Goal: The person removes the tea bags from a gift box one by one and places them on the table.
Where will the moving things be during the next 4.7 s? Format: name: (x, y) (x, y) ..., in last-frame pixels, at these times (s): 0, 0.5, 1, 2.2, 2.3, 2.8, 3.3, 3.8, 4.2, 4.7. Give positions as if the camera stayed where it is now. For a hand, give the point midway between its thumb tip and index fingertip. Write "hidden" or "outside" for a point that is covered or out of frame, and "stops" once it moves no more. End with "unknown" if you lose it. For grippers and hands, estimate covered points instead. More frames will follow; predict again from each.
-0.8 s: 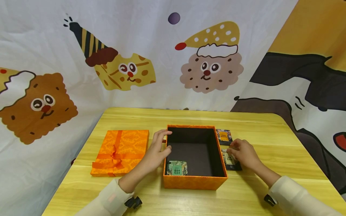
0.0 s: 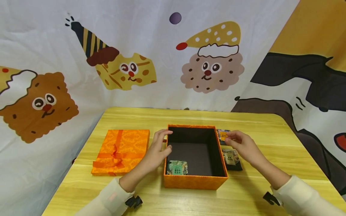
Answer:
green-label tea bag: (177, 169) (177, 169) (177, 169) (177, 169) (177, 169) (177, 169) (175, 169) (175, 167) (178, 164) (181, 161)
right hand: (227, 137) (226, 135) (220, 135) (191, 143) (187, 145) (179, 159) (180, 172) (180, 169) (184, 165) (184, 153)

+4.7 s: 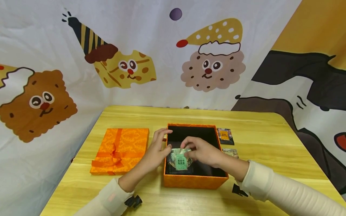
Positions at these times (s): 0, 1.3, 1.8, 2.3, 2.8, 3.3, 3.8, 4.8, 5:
green-label tea bag: (181, 161) (187, 155) (195, 152) (207, 148) (223, 147) (237, 150) (247, 155) (235, 180) (234, 185)
right hand: (183, 153) (188, 146) (194, 143) (207, 137) (223, 135) (237, 135) (245, 141) (237, 169) (236, 174)

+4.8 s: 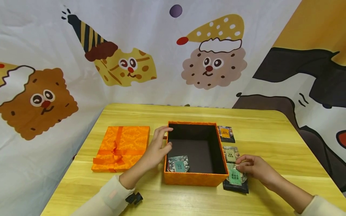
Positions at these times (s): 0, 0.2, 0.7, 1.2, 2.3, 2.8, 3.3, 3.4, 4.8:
right hand: (237, 167) (236, 172) (235, 175) (236, 167) (232, 149) (221, 144) (201, 143) (196, 142) (179, 167)

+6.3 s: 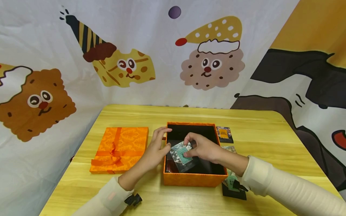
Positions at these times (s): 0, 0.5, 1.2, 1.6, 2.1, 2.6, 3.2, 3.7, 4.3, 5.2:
teal-label tea bag: (182, 157) (184, 149) (216, 134) (234, 129) (246, 129) (249, 131) (247, 134) stops
right hand: (185, 151) (185, 144) (217, 129) (236, 124) (247, 124) (249, 126) (248, 130) (248, 133) (251, 127) (243, 126)

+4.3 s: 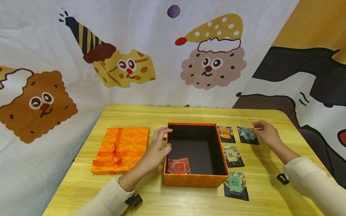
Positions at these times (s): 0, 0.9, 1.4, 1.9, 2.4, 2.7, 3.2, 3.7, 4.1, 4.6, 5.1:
right hand: (253, 126) (245, 125) (237, 128) (228, 133) (220, 137) (209, 140) (190, 145) (181, 157) (182, 170) (184, 171) (184, 161)

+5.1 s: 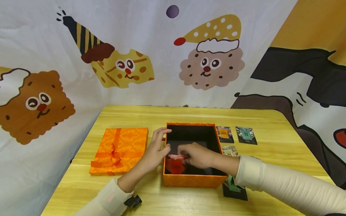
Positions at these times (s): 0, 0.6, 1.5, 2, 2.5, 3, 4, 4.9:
red-label tea bag: (176, 164) (180, 155) (189, 156) (207, 148) (232, 145) (248, 146) (254, 156) (253, 156)
right hand: (183, 161) (180, 146) (187, 154) (205, 144) (230, 140) (248, 140) (254, 151) (256, 153)

